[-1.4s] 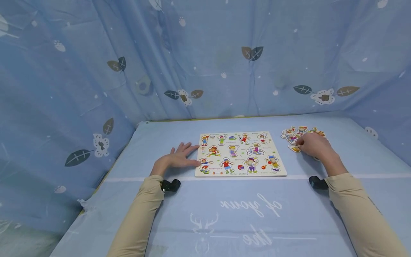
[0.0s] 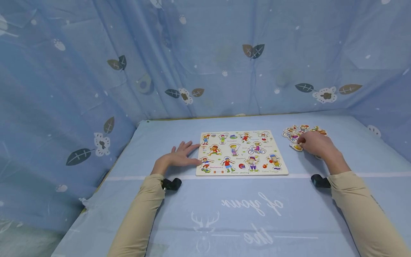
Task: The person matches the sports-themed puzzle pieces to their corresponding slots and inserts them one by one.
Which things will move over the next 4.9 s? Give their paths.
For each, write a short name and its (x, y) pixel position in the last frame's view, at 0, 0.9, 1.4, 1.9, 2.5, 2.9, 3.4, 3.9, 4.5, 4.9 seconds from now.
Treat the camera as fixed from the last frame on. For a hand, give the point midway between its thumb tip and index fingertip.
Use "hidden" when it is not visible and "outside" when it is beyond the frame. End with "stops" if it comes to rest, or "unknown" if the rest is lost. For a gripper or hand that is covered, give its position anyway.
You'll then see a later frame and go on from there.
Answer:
jump-rope girl puzzle piece: (297, 145) (298, 142) (295, 141) (289, 140) (290, 144) (289, 145) (288, 145) (284, 144) (268, 138) (255, 139)
right hand: (300, 145) (299, 142) (296, 142) (291, 143) (289, 147) (287, 147) (286, 146) (282, 145) (266, 139) (252, 139)

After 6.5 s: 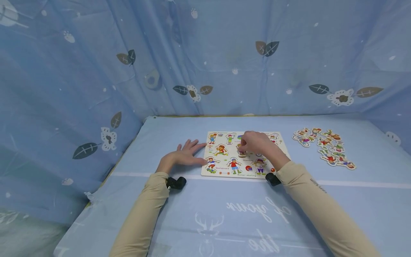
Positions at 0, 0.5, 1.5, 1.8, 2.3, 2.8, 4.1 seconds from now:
right hand: (240, 150) (240, 152) (240, 148) (243, 141) (255, 126) (279, 119) (303, 132)

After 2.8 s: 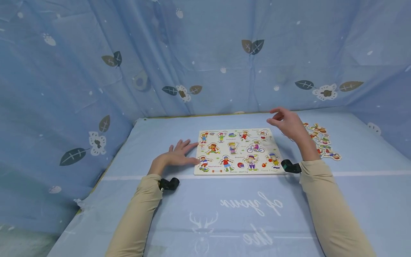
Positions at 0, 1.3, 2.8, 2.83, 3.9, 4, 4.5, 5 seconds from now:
right hand: (267, 116) (291, 127) (292, 134) stops

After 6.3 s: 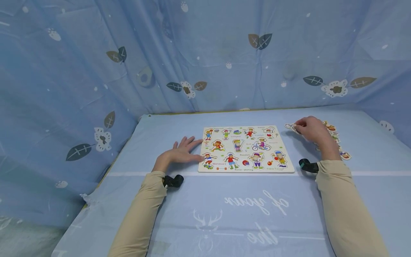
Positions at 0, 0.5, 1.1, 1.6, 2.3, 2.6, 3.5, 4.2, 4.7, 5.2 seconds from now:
cyclist puzzle piece: (294, 128) (290, 126) (280, 128) (274, 133) (269, 137) (266, 139) (261, 144) stops
right hand: (294, 127) (290, 125) (280, 126) (274, 131) (268, 135) (264, 137) (260, 144) stops

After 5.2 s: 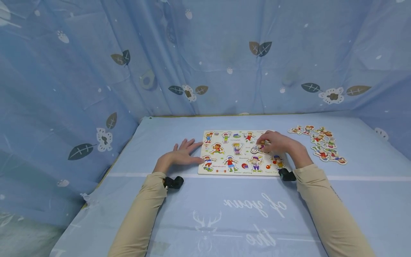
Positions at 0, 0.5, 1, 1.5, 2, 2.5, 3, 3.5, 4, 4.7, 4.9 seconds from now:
right hand: (258, 148) (258, 149) (257, 149) (257, 149) (258, 141) (275, 130) (302, 127) (307, 127) (311, 128) (318, 134) (318, 137)

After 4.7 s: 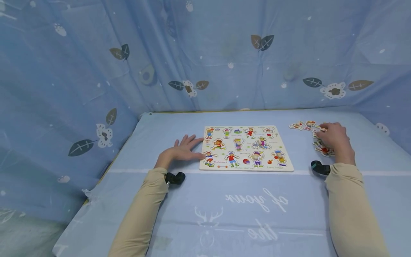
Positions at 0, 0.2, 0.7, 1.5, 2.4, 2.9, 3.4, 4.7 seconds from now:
colorful child athlete puzzle piece: (317, 133) (317, 133) (317, 133) (317, 133) (319, 134) (319, 132) (317, 130) (297, 124)
right hand: (320, 130) (320, 133) (319, 133) (319, 134) (320, 133) (320, 130) (318, 128) (296, 122)

